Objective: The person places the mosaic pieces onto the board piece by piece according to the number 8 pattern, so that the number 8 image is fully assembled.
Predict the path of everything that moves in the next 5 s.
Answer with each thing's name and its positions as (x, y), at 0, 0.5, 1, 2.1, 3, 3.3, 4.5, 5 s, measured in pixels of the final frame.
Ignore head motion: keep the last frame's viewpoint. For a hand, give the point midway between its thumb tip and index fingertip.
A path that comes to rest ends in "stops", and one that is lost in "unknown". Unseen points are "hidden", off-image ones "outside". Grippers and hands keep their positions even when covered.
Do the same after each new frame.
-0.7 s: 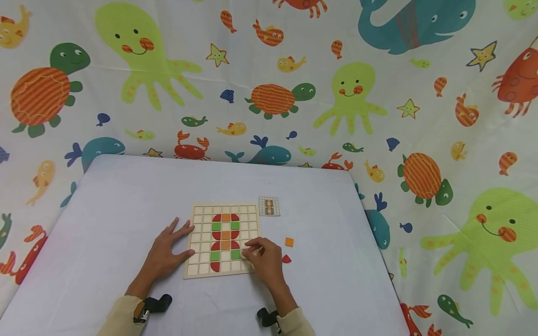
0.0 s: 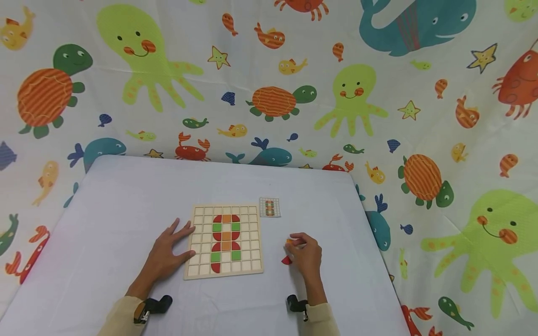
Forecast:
orange square mosaic piece: (290, 243) (289, 243) (281, 244) (234, 266) (225, 268) stops
right hand: (283, 242) (286, 244) (279, 244) (230, 266) (222, 267) (231, 262) (282, 261) (278, 262)

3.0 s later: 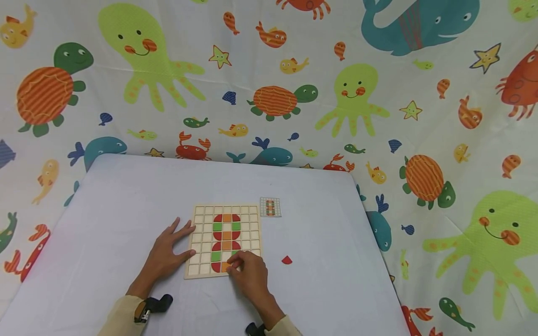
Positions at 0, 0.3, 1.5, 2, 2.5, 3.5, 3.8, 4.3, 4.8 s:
red quarter-circle mosaic piece: (287, 260) (287, 260) (286, 261) (285, 260) (279, 260) (273, 262) (271, 260) (246, 263) (239, 264)
right hand: (223, 267) (232, 262) (282, 261) (278, 262) (273, 263) (266, 264) (265, 261) (241, 262) (233, 262)

